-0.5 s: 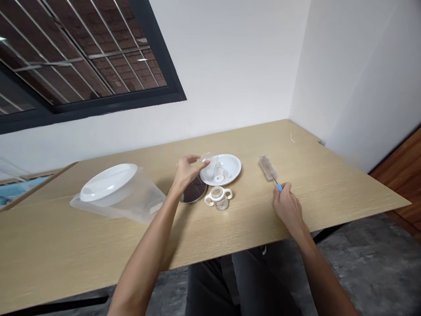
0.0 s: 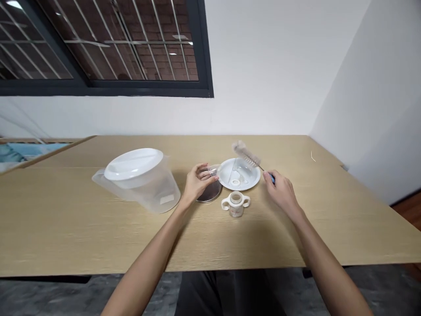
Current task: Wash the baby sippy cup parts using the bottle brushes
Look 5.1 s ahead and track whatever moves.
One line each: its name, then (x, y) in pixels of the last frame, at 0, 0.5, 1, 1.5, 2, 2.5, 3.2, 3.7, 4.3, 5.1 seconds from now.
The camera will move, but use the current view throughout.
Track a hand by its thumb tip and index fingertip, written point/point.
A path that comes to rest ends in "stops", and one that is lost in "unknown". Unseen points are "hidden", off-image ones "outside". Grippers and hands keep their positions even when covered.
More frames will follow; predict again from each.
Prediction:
bottle brush with blue handle: (254, 162) (236, 166) (242, 162) (237, 169) (245, 165) (244, 166) (247, 164) (243, 167) (245, 166) (247, 164)
clear plastic sippy cup cap: (210, 171) (207, 168) (210, 161) (208, 168) (209, 169) (210, 170) (208, 169) (207, 168) (213, 167) (210, 170)
left hand: (218, 178)/(207, 165) (213, 172)/(198, 162) (214, 162)/(203, 156) (216, 173)/(200, 162) (217, 174)/(204, 162) (218, 175)/(205, 164) (214, 172)/(204, 163) (210, 169)/(204, 162) (212, 171)/(212, 163) (209, 169)/(210, 166)
right hand: (265, 173)/(264, 177) (249, 177)/(250, 177) (257, 175)/(256, 174) (252, 181)/(251, 181) (257, 177)/(256, 178) (256, 179)/(256, 179) (258, 177)/(258, 178) (254, 180)/(255, 179) (256, 178)/(256, 178) (257, 178)/(257, 178)

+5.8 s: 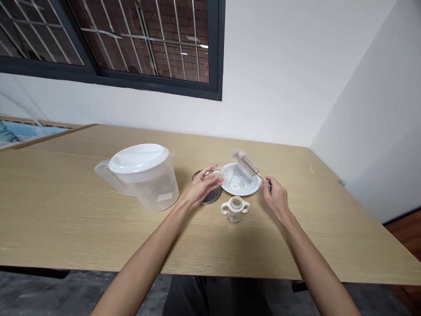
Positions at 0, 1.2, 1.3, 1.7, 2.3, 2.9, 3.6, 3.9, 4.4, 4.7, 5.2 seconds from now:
bottle brush with blue handle: (253, 170) (243, 173) (246, 171) (253, 169) (254, 165) (252, 168) (244, 170) (241, 173) (245, 170) (250, 173) (269, 156)
clear plastic sippy cup cap: (220, 174) (216, 171) (217, 172) (216, 170) (216, 171) (215, 171) (214, 170) (212, 167) (211, 165) (209, 166) (214, 168)
left hand: (218, 176)/(216, 166) (219, 178)/(211, 163) (219, 178)/(212, 163) (218, 176)/(213, 165) (218, 176)/(213, 165) (218, 177)/(208, 162) (216, 176)/(206, 161) (215, 174)/(211, 163) (212, 170)/(212, 162) (211, 170)/(208, 158) (215, 173)/(212, 160)
right hand: (264, 181)/(262, 181) (257, 186)/(256, 183) (259, 184)/(259, 181) (261, 183)/(262, 181) (265, 180)/(262, 180) (262, 183)/(260, 179) (257, 186)/(255, 181) (257, 187)/(255, 182) (257, 186)/(255, 182) (261, 184)/(261, 183) (281, 173)/(278, 171)

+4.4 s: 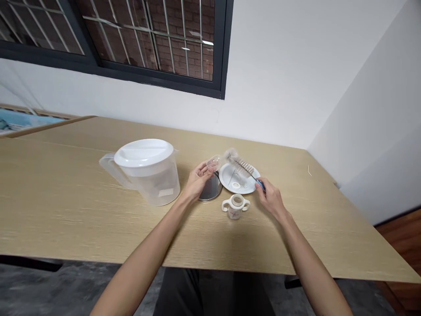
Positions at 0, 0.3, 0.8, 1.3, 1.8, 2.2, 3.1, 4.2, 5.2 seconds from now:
bottle brush with blue handle: (246, 169) (250, 172) (270, 157) (307, 179) (295, 189) (290, 188) (288, 176) (246, 170) (253, 167)
clear plastic sippy cup cap: (213, 163) (212, 164) (217, 166) (218, 166) (218, 165) (217, 165) (220, 172) (216, 165) (219, 167)
left hand: (215, 167)/(214, 160) (214, 168)/(210, 156) (218, 171)/(214, 158) (220, 172)/(214, 158) (218, 174)/(215, 159) (217, 174)/(214, 158) (221, 178)/(217, 162) (215, 170)/(210, 161) (218, 172)/(211, 159)
right hand: (257, 186)/(255, 181) (261, 184)/(261, 182) (281, 174)/(278, 171) (323, 173)/(329, 173) (299, 173)/(304, 177) (290, 171)/(295, 176) (288, 195)/(287, 192) (255, 184)/(254, 183) (262, 183)/(260, 182)

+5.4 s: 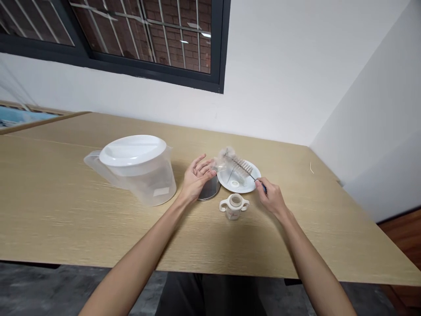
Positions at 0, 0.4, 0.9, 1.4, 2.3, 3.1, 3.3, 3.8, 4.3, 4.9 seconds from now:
bottle brush with blue handle: (245, 170) (243, 170) (248, 169) (244, 181) (243, 186) (240, 183) stops
clear plastic sippy cup cap: (216, 165) (214, 165) (210, 170) (212, 172) (218, 181) (214, 176) stops
left hand: (215, 173)/(205, 155) (216, 173)/(205, 157) (218, 175)/(208, 159) (219, 182)/(213, 164) (226, 192)/(220, 167) (222, 185)/(216, 164) (220, 181)/(213, 162) (222, 185)/(216, 164) (219, 178)/(213, 163) (221, 182)/(215, 165)
right hand: (257, 185)/(254, 185) (257, 185)/(254, 186) (261, 181)/(257, 182) (257, 189)/(253, 187) (255, 190)/(257, 193) (254, 187)/(256, 193) (250, 192)/(254, 188) (252, 188)/(255, 189) (250, 190)/(255, 189) (250, 190)/(252, 195)

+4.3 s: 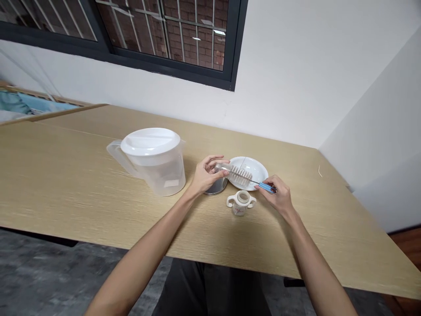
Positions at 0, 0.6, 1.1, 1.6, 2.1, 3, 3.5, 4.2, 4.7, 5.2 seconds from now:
clear plastic sippy cup cap: (222, 169) (222, 171) (223, 171) (221, 170) (222, 171) (223, 172) (223, 172) (220, 168) (212, 165) (217, 166)
left hand: (229, 173)/(223, 159) (230, 177)/(225, 161) (231, 177)/(226, 161) (230, 173)/(223, 159) (230, 174)/(224, 159) (231, 179)/(226, 162) (231, 177)/(226, 162) (228, 169)/(223, 159) (220, 161)/(215, 158) (226, 166)/(218, 157)
right hand: (258, 187)/(263, 187) (258, 187)/(259, 193) (260, 186)/(260, 188) (258, 188)/(261, 188) (254, 192)/(261, 187) (260, 187)/(261, 191) (258, 189)/(261, 189) (258, 188)/(260, 178) (265, 189)/(260, 180) (264, 184)/(261, 187)

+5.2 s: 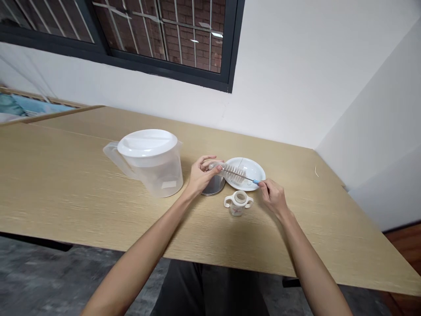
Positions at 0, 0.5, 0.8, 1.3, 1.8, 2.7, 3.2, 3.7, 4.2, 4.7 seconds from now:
bottle brush with blue handle: (241, 176) (235, 171) (237, 171) (239, 174) (239, 172) (244, 176) (261, 169) (265, 166) stops
clear plastic sippy cup cap: (214, 167) (206, 164) (210, 164) (212, 164) (211, 165) (212, 163) (207, 162) (209, 172) stops
left hand: (223, 167)/(216, 158) (215, 159)/(207, 156) (217, 163)/(209, 154) (219, 166)/(212, 154) (218, 164)/(211, 156) (220, 167)/(211, 152) (211, 158)/(204, 151) (215, 176)/(212, 166) (209, 164)/(210, 162) (210, 164)/(210, 167)
right hand: (261, 184)/(258, 188) (262, 183)/(261, 179) (261, 182)/(261, 177) (266, 178)/(262, 187) (265, 178)/(265, 179) (261, 183)/(257, 187) (277, 176)/(275, 184) (281, 175)/(277, 182) stops

